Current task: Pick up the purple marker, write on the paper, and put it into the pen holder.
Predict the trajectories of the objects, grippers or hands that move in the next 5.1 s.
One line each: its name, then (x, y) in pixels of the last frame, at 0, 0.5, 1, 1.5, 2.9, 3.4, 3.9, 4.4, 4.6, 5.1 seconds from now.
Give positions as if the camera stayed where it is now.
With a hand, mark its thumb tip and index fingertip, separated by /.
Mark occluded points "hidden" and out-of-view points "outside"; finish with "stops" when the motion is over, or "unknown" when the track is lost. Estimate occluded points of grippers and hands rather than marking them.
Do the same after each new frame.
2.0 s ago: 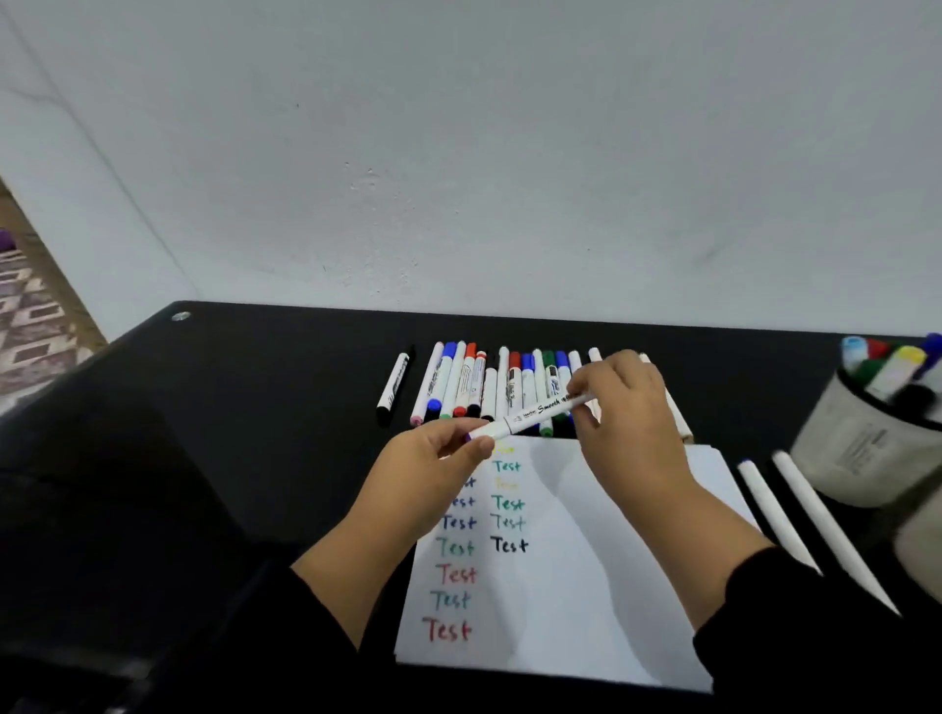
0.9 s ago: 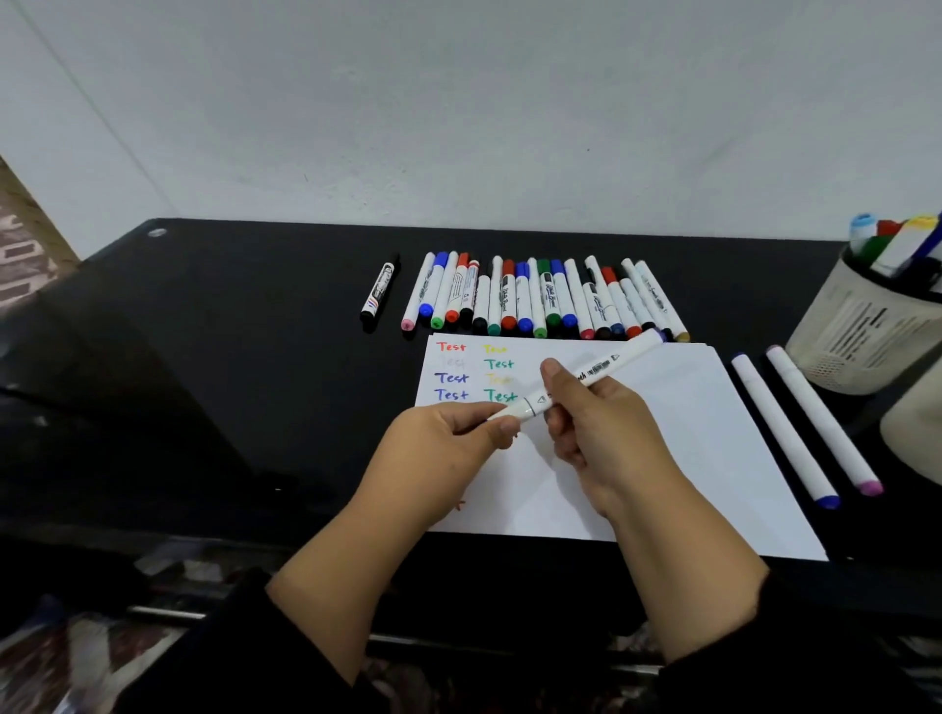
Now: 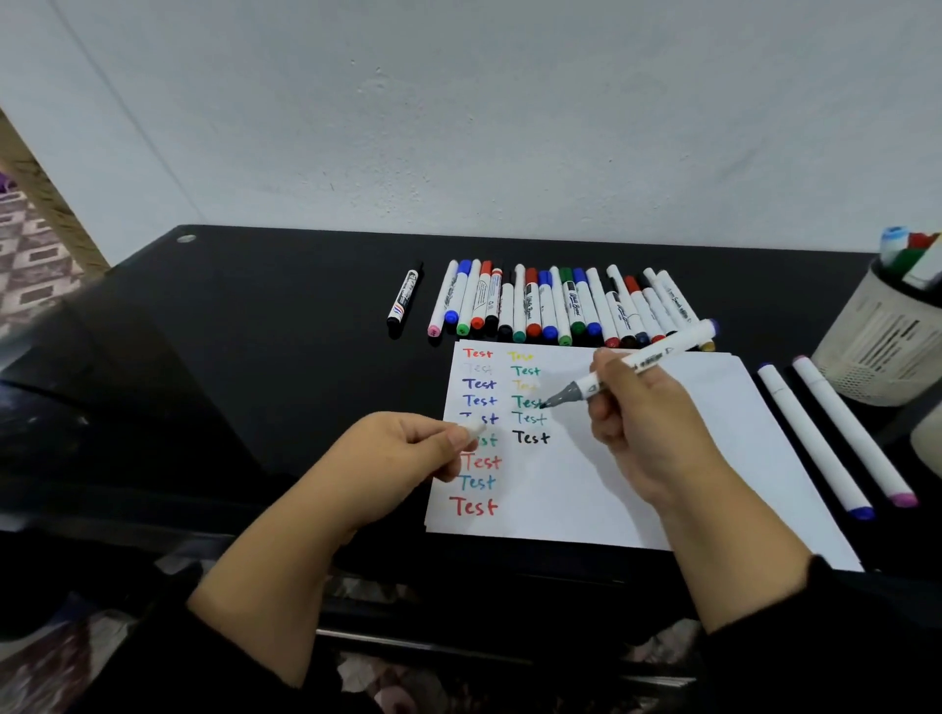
white marker with purple ends: (630, 364) (632, 405) (608, 414) (612, 414) (634, 410) (657, 398) (616, 401) (601, 398) (581, 387) (566, 373)
left hand: (470, 424)/(470, 469) (475, 399)/(475, 384) (479, 401)/(477, 383) (482, 403)/(481, 386) (492, 409)/(493, 389) (525, 429)/(539, 411) (530, 427)/(543, 417) (522, 424)/(535, 432) (507, 409)/(516, 430) (510, 397)/(516, 422)
right hand: (596, 350)/(600, 370) (564, 386)/(593, 405) (543, 400)/(572, 432) (554, 403)/(584, 431) (585, 409)/(613, 431) (590, 374)/(626, 406) (539, 397)/(581, 409) (532, 393)/(578, 409) (524, 379)/(533, 395) (553, 388)/(548, 333)

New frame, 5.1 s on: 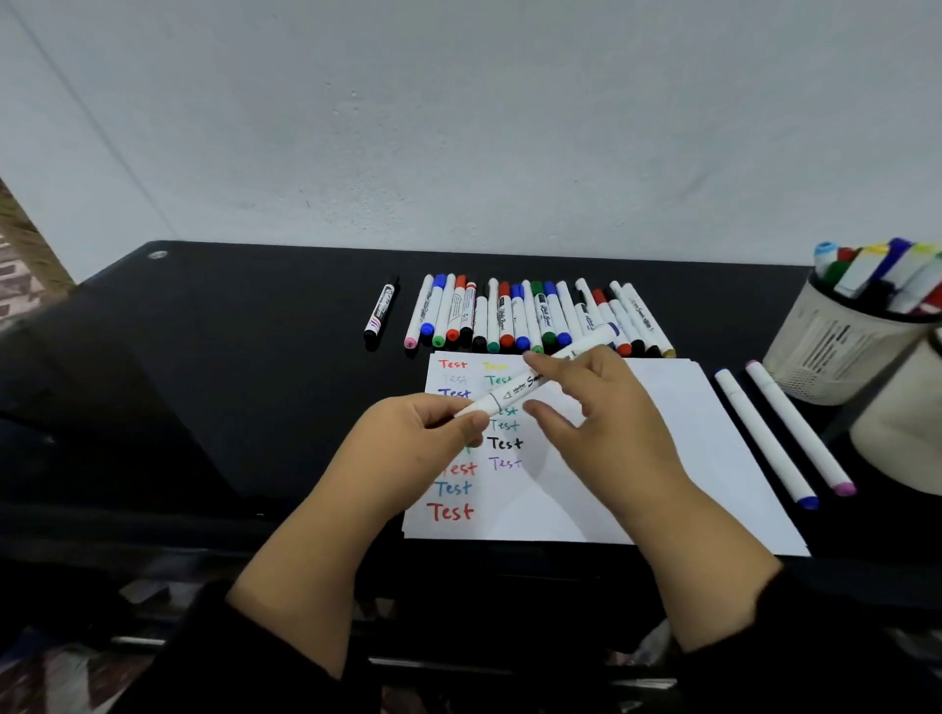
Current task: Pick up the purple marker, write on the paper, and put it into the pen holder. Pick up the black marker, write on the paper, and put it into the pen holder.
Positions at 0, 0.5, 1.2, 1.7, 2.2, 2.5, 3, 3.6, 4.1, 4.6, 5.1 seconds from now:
white marker with purple ends: (536, 378) (728, 318) outside (925, 249) (900, 274) (900, 280) stops
white marker with black cap: (380, 311) (380, 311) (380, 311) (380, 311) (380, 311) (380, 311) (380, 311) (380, 311) (382, 315) (415, 320) (560, 383)
left hand: (484, 403)/(490, 426) (609, 396)/(569, 348) (672, 423)/(628, 362) (672, 420)/(630, 360) (672, 420)/(630, 361) (671, 423)/(629, 364) (592, 422)/(555, 358) (379, 407)/(344, 355) (376, 407)/(338, 353) (369, 405)/(341, 362) (493, 387)/(506, 422)
right hand: (525, 394)/(519, 341) (724, 318)/(722, 301) (939, 263)/(932, 271) (916, 273)/outside (904, 278)/(924, 256) (905, 267)/(916, 236) (667, 309)/(672, 323) (396, 319)/(396, 307) (360, 323)/(369, 323) (432, 315)/(425, 309) (598, 339)/(587, 350)

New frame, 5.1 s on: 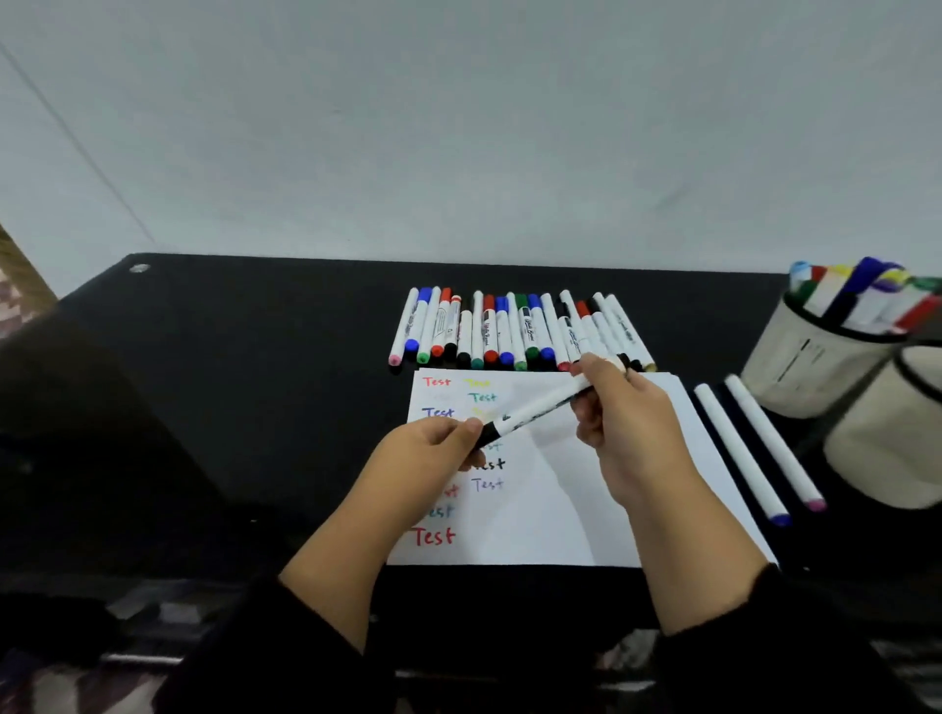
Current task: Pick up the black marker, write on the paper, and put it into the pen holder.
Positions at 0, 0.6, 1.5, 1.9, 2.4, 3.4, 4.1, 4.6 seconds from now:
white marker with black cap: (542, 405) (572, 400) (554, 397) (542, 399) (586, 380) (601, 449) (562, 461) (563, 463)
left hand: (475, 411)/(488, 446) (513, 426)/(526, 444) (493, 424)/(516, 460) (486, 426)/(509, 464) (462, 433)/(479, 459) (460, 444)/(464, 426) (452, 442)/(454, 421) (455, 442)/(454, 418)
right hand: (577, 362)/(567, 374) (532, 386)/(533, 420) (515, 385)/(521, 411) (501, 388)/(505, 414) (549, 367)/(553, 389) (533, 437)/(558, 468) (495, 450)/(531, 479) (503, 460)/(536, 482)

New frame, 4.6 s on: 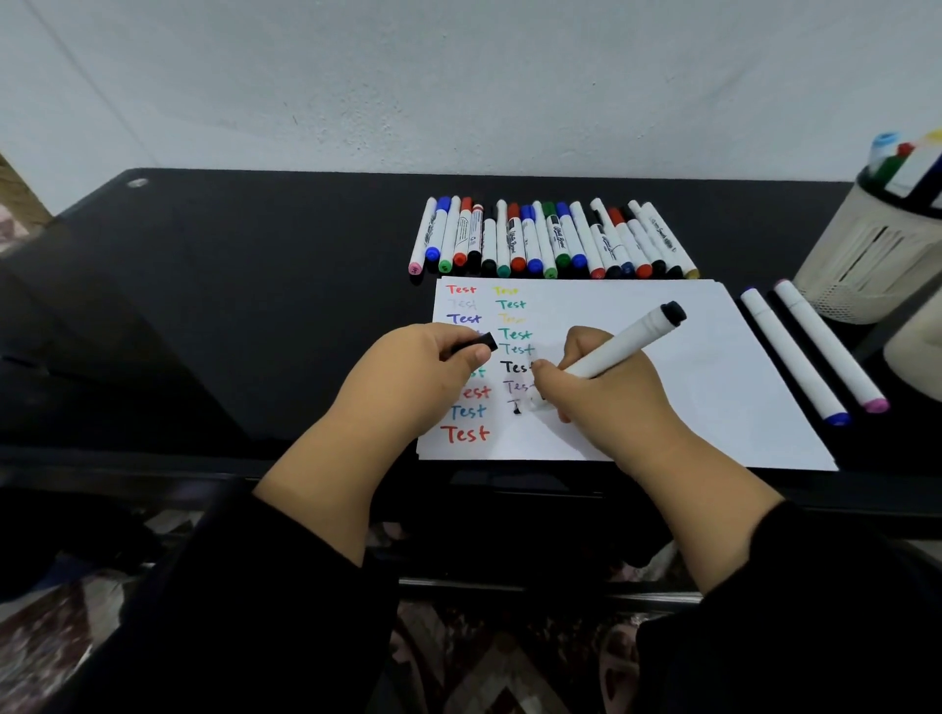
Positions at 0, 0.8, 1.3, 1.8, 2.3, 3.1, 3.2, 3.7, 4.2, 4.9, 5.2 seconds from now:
white marker with black cap: (601, 359) (619, 354) (626, 353) (658, 323) (616, 319) (586, 303) (582, 305) (585, 294) (597, 297) (933, 155) outside
left hand: (484, 338)/(481, 319) (484, 338)/(482, 320) (488, 343)/(485, 323) (523, 356)/(540, 342) (527, 344)/(540, 323) (508, 331)/(521, 354) (502, 335)/(518, 356) (517, 319)/(528, 338) (543, 320)/(550, 351) (712, 279)/(660, 237) (707, 314)/(661, 258)
right hand: (536, 356)/(573, 376) (558, 357)/(596, 371) (568, 354)/(604, 365) (588, 305)/(631, 332) (538, 302)/(580, 330) (556, 295)/(564, 312) (554, 298)/(561, 314) (581, 261)/(616, 262) (588, 306)/(577, 270) (923, 161)/(909, 143) outside

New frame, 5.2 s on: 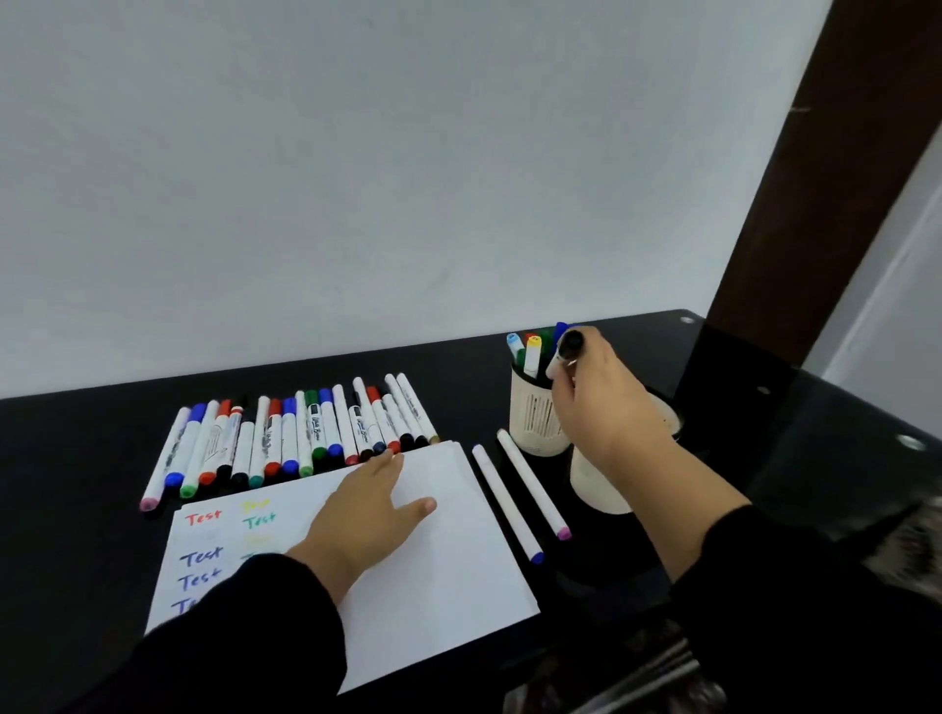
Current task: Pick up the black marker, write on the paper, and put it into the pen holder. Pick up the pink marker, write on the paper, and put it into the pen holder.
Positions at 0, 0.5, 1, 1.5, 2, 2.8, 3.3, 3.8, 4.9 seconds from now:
white marker with black cap: (567, 352) (564, 340) (559, 348) (562, 364) (544, 368) stops
white marker with pink ends: (165, 458) (165, 458) (165, 458) (165, 458) (165, 458) (165, 458) (163, 459) (159, 445) (338, 518)
left hand: (433, 489)/(397, 440) (429, 495)/(396, 446) (429, 497)/(396, 448) (428, 498)/(397, 449) (427, 500)/(398, 456) (125, 596)/(81, 539) (117, 597)/(76, 537) (97, 594)/(66, 538) (248, 575)/(263, 601)
right hand: (558, 353)/(560, 343) (556, 351)/(559, 337) (568, 351)/(561, 319) (561, 367)/(563, 348) (535, 359)/(538, 348) (195, 463)/(201, 460) (142, 492)/(118, 489) (158, 429)/(154, 423) (279, 521)/(289, 549)

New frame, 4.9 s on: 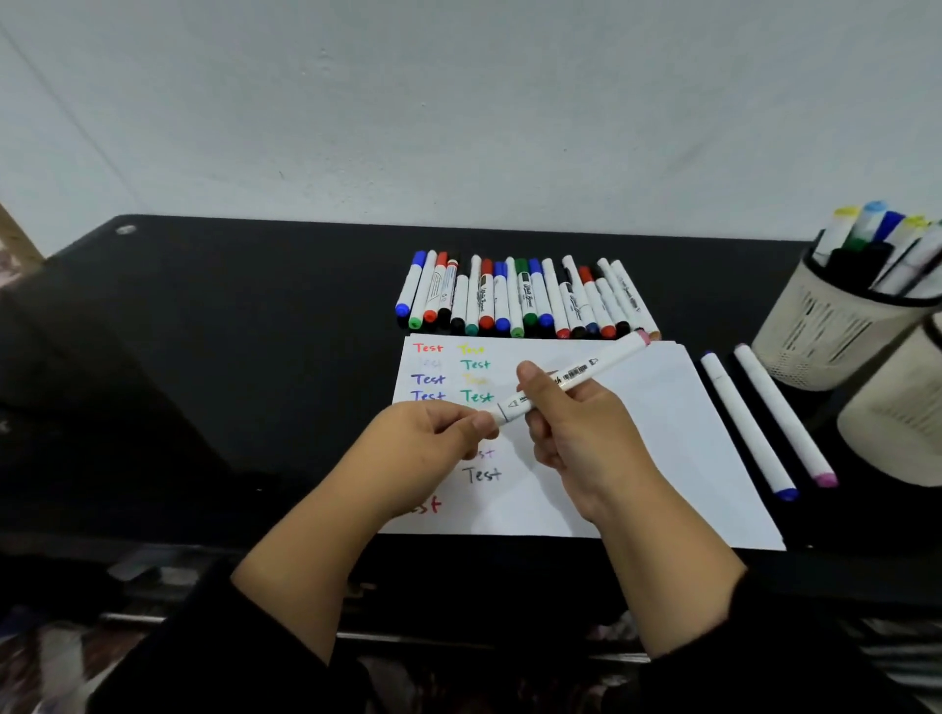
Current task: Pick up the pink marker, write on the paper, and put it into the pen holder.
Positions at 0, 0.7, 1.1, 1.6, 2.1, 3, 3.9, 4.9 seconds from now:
white marker with pink ends: (567, 378) (615, 364) (610, 416) (571, 443) (586, 439) (601, 436) (637, 414) (567, 410)
left hand: (488, 401)/(498, 428) (447, 407)/(445, 442) (444, 404)/(445, 393) (442, 410)/(436, 389) (445, 410)/(440, 390) (451, 414)/(447, 393) (497, 432)/(508, 443) (482, 420)/(491, 437)
right hand: (519, 362)/(525, 390) (580, 339)/(572, 363) (550, 397)/(565, 446) (504, 433)/(525, 474) (522, 426)/(543, 470) (542, 426)/(562, 471) (583, 385)/(594, 427) (505, 389)/(536, 418)

